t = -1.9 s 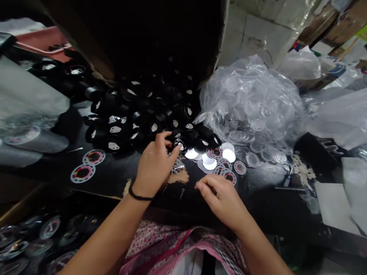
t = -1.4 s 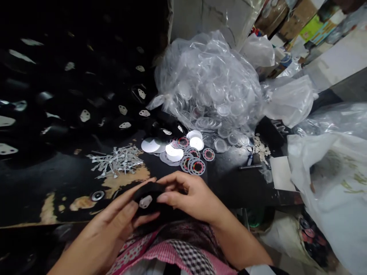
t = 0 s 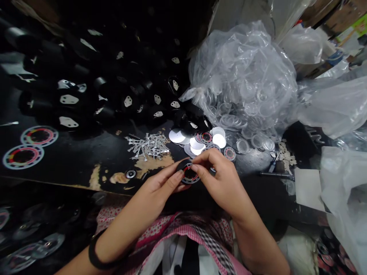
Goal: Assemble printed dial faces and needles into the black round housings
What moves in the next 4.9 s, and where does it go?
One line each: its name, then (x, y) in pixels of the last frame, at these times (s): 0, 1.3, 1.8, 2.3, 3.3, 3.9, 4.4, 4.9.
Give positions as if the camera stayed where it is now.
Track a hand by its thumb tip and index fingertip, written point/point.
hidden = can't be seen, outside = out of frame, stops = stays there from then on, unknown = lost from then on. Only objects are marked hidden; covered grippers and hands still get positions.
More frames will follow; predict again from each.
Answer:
black round housing: (187, 170) (131, 154) (147, 163) (170, 162) hidden (196, 176) (192, 170) (193, 175)
printed dial face: (190, 173) (129, 153) (145, 163) (171, 164) hidden (196, 175) stops
silver gauge needle: hidden hidden (171, 163) (171, 167) hidden (195, 175) stops
left hand: (184, 170)/(191, 161) (132, 152)/(135, 144) (145, 163)/(150, 152) (173, 165)/(173, 154) unknown
right hand: (193, 165)/(193, 166) (166, 150)/(168, 149) (171, 161)/(173, 167) (177, 168)/(177, 174) (226, 172)/(230, 181) (215, 172)/(208, 183) (189, 180)/(186, 192) (291, 166)/(283, 164)

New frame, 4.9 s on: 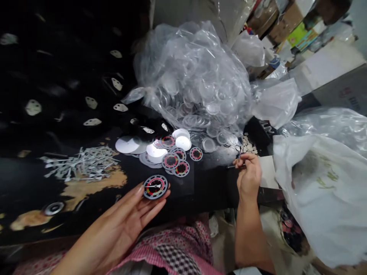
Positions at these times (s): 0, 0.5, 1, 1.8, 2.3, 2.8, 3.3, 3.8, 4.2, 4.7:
black round housing: (155, 187) (148, 181) (151, 182) (158, 180) (145, 190) hidden hidden hidden hidden hidden
clear plastic cover: hidden hidden hidden (159, 179) (146, 192) hidden hidden hidden hidden hidden
black round housing: hidden hidden hidden hidden hidden hidden (87, 203) (127, 193) (124, 184) (133, 182)
printed dial face: hidden hidden hidden hidden hidden hidden hidden (174, 161) (154, 180) (135, 185)
left hand: (145, 183)/(157, 181) (144, 185)/(148, 169) (151, 185)/(151, 175) (147, 174)/(160, 172) (158, 187)/(160, 170) outside (65, 226)/(57, 189) (123, 199)/(126, 180) (103, 180)/(124, 166) (119, 181)/(129, 169)
right hand: (251, 159)/(245, 157) (150, 182)/(152, 185) (157, 184)/(158, 185) (168, 176)/(158, 164) (154, 162)/(153, 180) (112, 193)/(113, 203) (93, 205)/(98, 196) (172, 167)/(175, 152) (159, 171)/(148, 165) (147, 176)/(133, 169)

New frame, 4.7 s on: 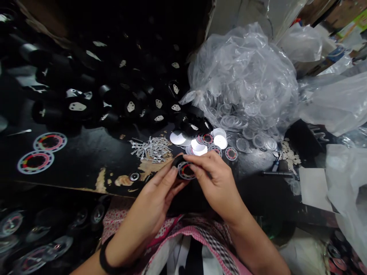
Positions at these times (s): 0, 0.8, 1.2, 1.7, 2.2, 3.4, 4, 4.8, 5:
black round housing: (184, 167) (173, 181) (135, 184) (126, 161) (136, 164) (150, 164) (172, 164) (165, 174) (174, 172)
printed dial face: (187, 170) (174, 183) (135, 185) (126, 161) (136, 164) (150, 164) (173, 166) (167, 178) (175, 176)
silver gauge needle: hidden hidden hidden hidden hidden (174, 163) (174, 169) (174, 174) (175, 176)
left hand: (176, 165)/(179, 158) (174, 183)/(176, 172) (134, 186)/(135, 179) (130, 160)/(132, 154) (136, 163)/(140, 157) (150, 165)/(158, 158) (174, 167)/(174, 156) unknown
right hand: (195, 164)/(186, 157) (179, 178)/(180, 173) (169, 149)/(172, 149) (168, 148)/(170, 147) (174, 156)/(174, 156) (175, 170)/(176, 166) (179, 168)/(178, 174) (173, 177)/(179, 186) (178, 176)/(186, 185)

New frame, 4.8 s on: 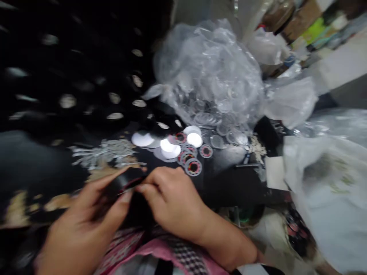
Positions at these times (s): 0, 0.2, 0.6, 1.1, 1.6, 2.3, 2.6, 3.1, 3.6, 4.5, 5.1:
black round housing: (126, 183) (140, 179) (159, 180) (168, 182) (167, 182) (167, 180) (160, 174) (155, 175) (165, 175) (161, 183) (161, 191)
printed dial face: (130, 188) (140, 184) (159, 180) (168, 182) (167, 182) (167, 179) (160, 174) (156, 181) (166, 176) (163, 187) (161, 195)
silver gauge needle: (140, 182) (140, 184) (159, 180) (167, 182) (167, 181) (167, 179) (158, 174) (156, 178) (165, 176) hidden hidden
clear plastic cover: hidden hidden hidden hidden hidden (217, 141) (217, 141) (217, 141) (220, 143) (162, 187) (159, 197)
thin metal rod tool: (247, 165) (247, 165) (246, 165) hidden hidden (218, 161) (245, 161) (249, 163) stops
right hand: (139, 185)/(146, 195) (145, 183)/(155, 193) (257, 160)/(254, 155) (175, 183)/(166, 200) (156, 193)/(165, 205) (236, 161)/(228, 162) (258, 157)/(253, 154) (163, 175)/(163, 177) (210, 144)/(209, 140) (167, 163)/(162, 171) (168, 161)/(167, 180)

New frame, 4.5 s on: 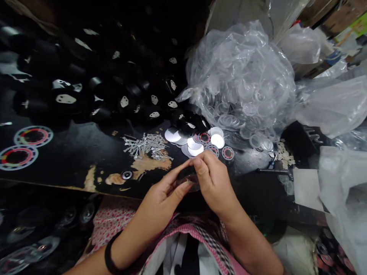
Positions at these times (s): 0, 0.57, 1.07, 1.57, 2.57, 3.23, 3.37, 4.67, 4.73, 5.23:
clear plastic cover: (190, 180) (188, 188) hidden hidden hidden hidden hidden hidden hidden hidden
black round housing: (202, 125) (202, 125) (205, 125) (191, 144) (179, 173) (179, 171) (179, 173) (140, 162) (141, 162) (167, 163)
printed dial face: hidden hidden hidden hidden (206, 158) (183, 174) (184, 175) (147, 162) (148, 162) (170, 165)
left hand: (192, 178)/(193, 161) (197, 188)/(194, 169) unknown
right hand: (194, 159)/(188, 166) (196, 158)/(193, 175) (202, 132)/(203, 125) (193, 152)/(191, 143) (212, 155)/(208, 156) (186, 166)/(191, 168) (185, 166)/(193, 168) (169, 164)/(174, 164) (171, 165)/(175, 167) (177, 168)/(176, 174)

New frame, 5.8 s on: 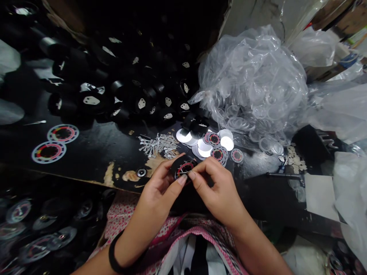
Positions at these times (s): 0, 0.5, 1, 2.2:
black round housing: (183, 168) (181, 173) (189, 176) hidden
printed dial face: (184, 170) (184, 177) (189, 176) hidden
left hand: (185, 174)/(184, 161) (186, 180)/(184, 167) (186, 172)/(189, 167) (200, 173)/(204, 178)
right hand: (191, 172)/(193, 181) (190, 178)/(194, 191) (294, 170)/(287, 169) (206, 183)/(205, 199)

